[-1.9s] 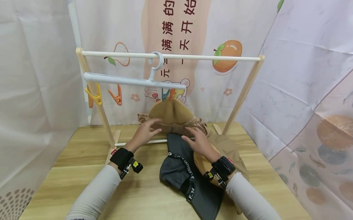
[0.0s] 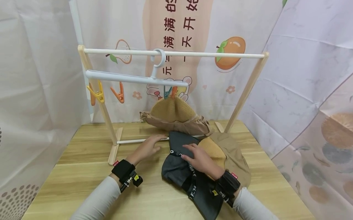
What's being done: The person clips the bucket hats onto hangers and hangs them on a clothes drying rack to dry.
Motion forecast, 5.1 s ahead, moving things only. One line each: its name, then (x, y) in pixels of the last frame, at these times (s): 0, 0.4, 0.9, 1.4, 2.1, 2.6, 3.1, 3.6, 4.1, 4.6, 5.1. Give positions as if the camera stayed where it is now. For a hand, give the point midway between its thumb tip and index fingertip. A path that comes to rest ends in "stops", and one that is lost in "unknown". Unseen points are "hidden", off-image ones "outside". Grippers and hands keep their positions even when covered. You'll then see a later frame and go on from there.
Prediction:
dark gray bucket hat with white lettering: (188, 175) (188, 175) (187, 174) (186, 171) (186, 166) stops
left hand: (167, 143) (168, 148) (171, 155) (171, 160) (171, 169) (172, 169) (171, 168) (171, 168) (172, 169) (174, 166) (174, 161)
right hand: (185, 152) (184, 158) (182, 168) (180, 179) (180, 186) (181, 186) (182, 184) (181, 183) (184, 182) (184, 181) (186, 177)

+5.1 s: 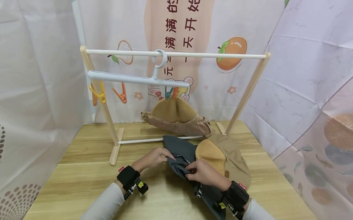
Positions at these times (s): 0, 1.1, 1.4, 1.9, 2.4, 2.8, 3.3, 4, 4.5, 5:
dark gray bucket hat with white lettering: (185, 165) (186, 167) (186, 165) (184, 163) (182, 159) (182, 156) (179, 153) (175, 149) (176, 146) (172, 143)
left hand: (175, 162) (174, 148) (174, 146) (171, 142) (170, 137) (170, 133) (168, 129) (167, 123) (168, 121) (165, 118)
right hand: (188, 177) (185, 166) (184, 162) (187, 159) (190, 155) (186, 149) (185, 147) (180, 136) (180, 135) (179, 127)

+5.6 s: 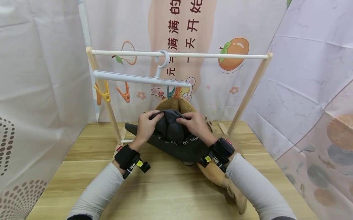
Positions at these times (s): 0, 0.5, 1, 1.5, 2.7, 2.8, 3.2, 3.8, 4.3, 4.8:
dark gray bucket hat with white lettering: (173, 137) (171, 134) (170, 132) stops
left hand: (166, 113) (165, 108) (164, 106) (164, 102) (168, 85) (169, 84) (173, 83) (174, 83) stops
right hand: (180, 119) (178, 116) (176, 112) (176, 110) (176, 111) (175, 111) (174, 111) (175, 112) (173, 112) (171, 109)

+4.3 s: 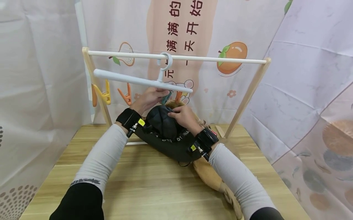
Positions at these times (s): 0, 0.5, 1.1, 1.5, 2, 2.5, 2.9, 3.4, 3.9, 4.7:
dark gray bucket hat with white lettering: (168, 134) (167, 133) (168, 132) (169, 130) (169, 129) (168, 127) stops
left hand: (174, 86) (175, 87) (172, 88) (171, 89) (171, 88) (170, 88) (170, 88) (169, 88) (164, 94) (162, 112)
right hand: (171, 115) (170, 111) (173, 107) (175, 108) (177, 109) (179, 112) (182, 114) (187, 114) (189, 113) (189, 118)

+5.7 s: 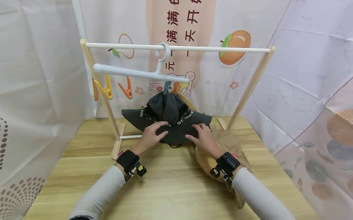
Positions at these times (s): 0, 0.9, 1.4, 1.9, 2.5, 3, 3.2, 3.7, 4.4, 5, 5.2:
left hand: (171, 128) (185, 144) (190, 148) (196, 151) (200, 155) (202, 157) (202, 157) (204, 159) (204, 160) (206, 159) (207, 159)
right hand: (193, 131) (199, 151) (203, 158) (203, 162) (206, 169) (205, 173) (205, 174) (206, 175) (211, 172) (215, 169) (218, 167)

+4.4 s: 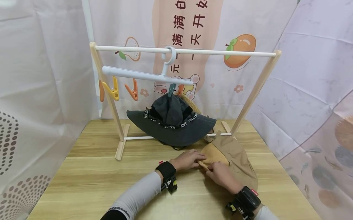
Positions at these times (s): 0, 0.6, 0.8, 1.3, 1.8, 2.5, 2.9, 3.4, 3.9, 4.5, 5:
tan bucket hat with straw crown: (228, 160) (226, 156) (224, 158) (223, 165) (227, 166) (227, 165) (224, 164) (219, 159) (214, 157) (203, 157) (196, 155)
left hand: (207, 163) (209, 162) (210, 162) (211, 161) (214, 159) (212, 156) (209, 153) (206, 147) (202, 144) (194, 141) (188, 138)
right hand: (213, 175) (218, 172) (221, 171) (224, 168) (229, 162) (230, 156) (226, 153) (219, 145) (216, 144) (206, 145) (199, 146)

